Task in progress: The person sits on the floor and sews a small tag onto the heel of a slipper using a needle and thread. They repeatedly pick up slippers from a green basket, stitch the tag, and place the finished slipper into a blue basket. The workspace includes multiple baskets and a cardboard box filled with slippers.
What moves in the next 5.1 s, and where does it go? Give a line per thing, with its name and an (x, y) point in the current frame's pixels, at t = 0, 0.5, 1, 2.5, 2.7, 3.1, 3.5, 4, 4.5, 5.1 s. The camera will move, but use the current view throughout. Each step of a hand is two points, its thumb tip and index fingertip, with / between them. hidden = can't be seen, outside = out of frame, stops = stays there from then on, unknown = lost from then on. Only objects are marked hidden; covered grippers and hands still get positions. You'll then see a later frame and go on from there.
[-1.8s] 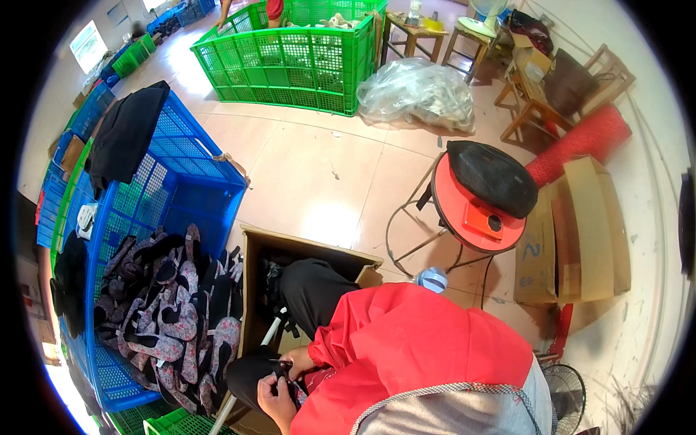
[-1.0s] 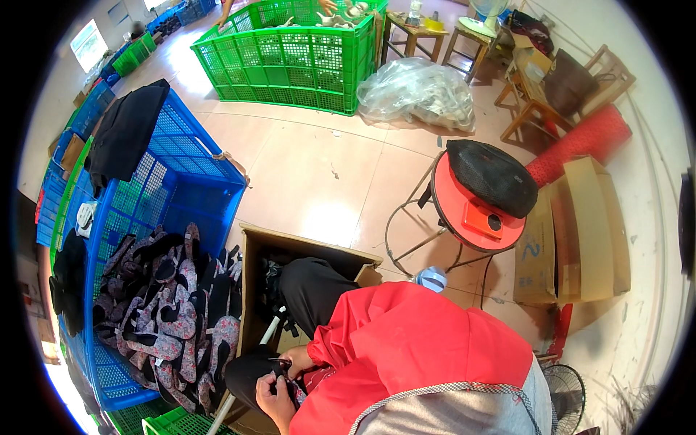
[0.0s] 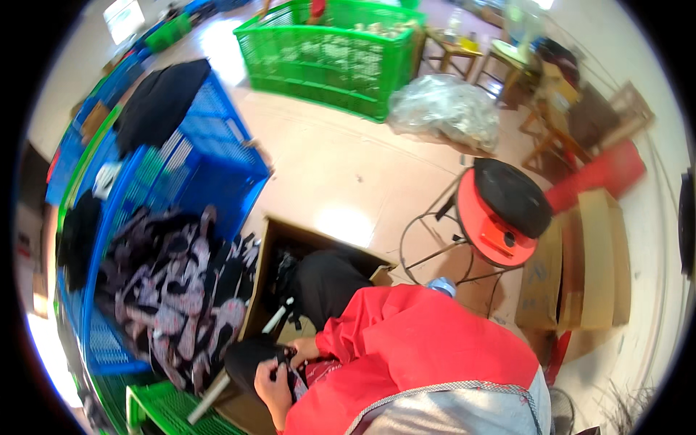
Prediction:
small dark thread snips: (285, 349) (297, 339) (296, 363) hidden hidden hidden hidden hidden hidden hidden
left hand: (283, 367)/(279, 367) (274, 362)/(275, 361) (266, 363)/(269, 361) (272, 359)/(274, 357) (271, 358)/(274, 357) (273, 356)/(276, 355) stops
right hand: (291, 368)/(284, 361) (297, 353)/(294, 351) (296, 361)/(297, 357) (289, 363)/(294, 358) (287, 363)/(292, 360) (286, 362)/(291, 359) (289, 360)/(292, 357) stops

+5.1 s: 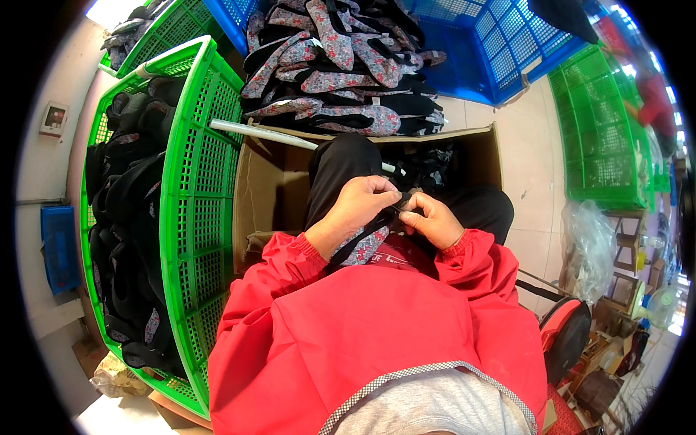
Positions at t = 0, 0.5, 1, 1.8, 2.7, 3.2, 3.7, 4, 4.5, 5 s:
black and floral fabric slipper: (364, 241) (365, 241) (369, 233) (373, 217) (373, 218) (375, 217) (373, 217) (372, 216) (359, 234) (360, 231)
small dark thread snips: hidden hidden (411, 221) (392, 230) (386, 230) (388, 235) (386, 231) (385, 230) (401, 229) (399, 227)
left hand: (395, 197)/(394, 198) (397, 195)/(396, 198) (390, 184)/(393, 175) (372, 229)/(371, 225) (373, 227)/(372, 220) (368, 234)/(370, 231) (370, 235)/(369, 231) (371, 235)/(369, 231) (343, 206)/(342, 204) (346, 206)/(349, 200)
right hand: (402, 215)/(406, 217) (403, 215)/(406, 217) (419, 212)/(416, 213) (399, 234)/(395, 233) (393, 234)/(393, 235) (400, 235)/(394, 239) (393, 231)/(393, 236) (389, 229)/(392, 234) (410, 224)/(403, 228) (405, 217)/(401, 219)

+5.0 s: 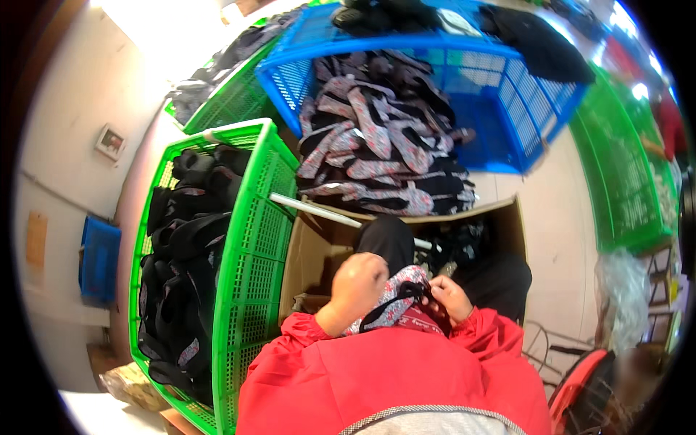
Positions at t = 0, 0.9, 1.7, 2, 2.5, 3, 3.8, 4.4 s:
black and floral fabric slipper: (394, 298) (410, 285) (412, 283) (412, 283) (411, 284) (411, 283) (410, 281) (411, 288)
small dark thread snips: (426, 294) (423, 291) (420, 291) (420, 290) (419, 290) (419, 290) (439, 282) (422, 250)
left hand: (382, 275)/(384, 270) (407, 291)/(409, 291) stops
right hand: (432, 286)/(430, 288) (431, 296)/(428, 294) (426, 297)/(428, 293) (426, 295)/(426, 292) (426, 295)/(427, 293) (427, 293)/(428, 293) (438, 282)/(437, 283) (408, 254)/(414, 248)

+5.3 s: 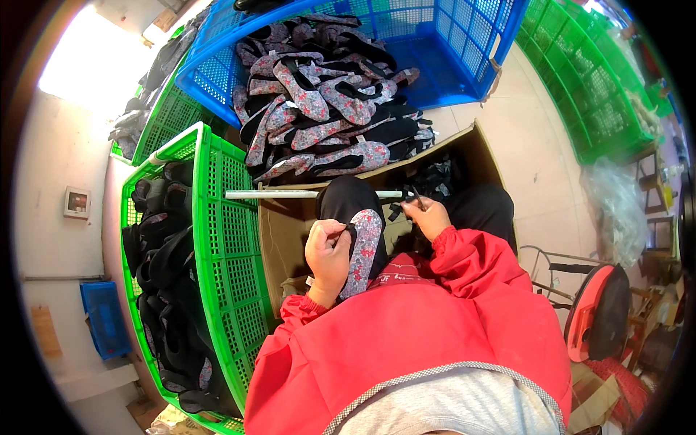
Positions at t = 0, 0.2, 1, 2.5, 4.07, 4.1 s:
small dark thread snips: (418, 200) (388, 218) (416, 211) hidden hidden hidden
left hand: (345, 233)/(342, 230) (346, 233)/(343, 230) (347, 231)/(355, 218) (352, 228)/(359, 219) stops
right hand: (405, 210)/(406, 209) (383, 229)/(380, 220) (405, 212)/(408, 205) (370, 245)/(376, 236) stops

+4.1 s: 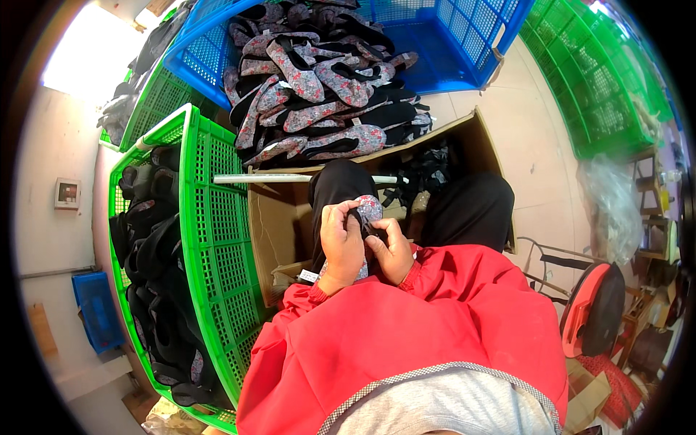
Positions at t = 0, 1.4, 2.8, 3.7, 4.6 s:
black and floral fabric slipper: (364, 229) (366, 229) (348, 258) (375, 208) (373, 223)
small dark thread snips: hidden (388, 224) (381, 217) (393, 177) (393, 165)
left hand: (350, 217)/(356, 207) (361, 225)/(352, 203) (352, 239)/(359, 236) (376, 211)/(370, 209) (364, 190)/(362, 162)
right hand: (367, 238)/(374, 226) (388, 221)/(391, 208) (374, 234)/(367, 218) (381, 193)/(389, 164) (385, 176)/(386, 157)

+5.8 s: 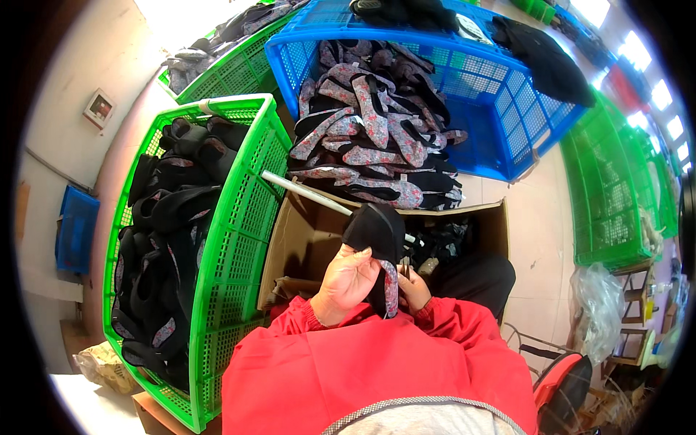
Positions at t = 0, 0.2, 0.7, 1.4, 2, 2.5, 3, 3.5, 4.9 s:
black and floral fabric slipper: (378, 252) (379, 249) (384, 253) (385, 259) (364, 268) (357, 273) (356, 266) (351, 265) (350, 266)
small dark thread snips: (407, 270) (410, 270) (412, 262) (423, 264) (412, 266) (421, 284) (420, 286) (418, 284) (407, 291)
left hand: (369, 250)/(369, 220) (367, 240)/(362, 220) (373, 231)/(359, 234) (363, 247)/(362, 231) (341, 259)/(334, 261) (326, 282)/(311, 273) (392, 289)/(395, 283) (395, 279)/(396, 278) (394, 279)/(391, 278)
right hand: (396, 273)/(389, 270) (400, 273)/(392, 271) (399, 274)/(397, 262) (402, 270)/(407, 258) (391, 270)/(393, 258) (399, 297)/(403, 279) (396, 296)/(399, 278) (396, 295)/(398, 279) (404, 303)/(411, 277)

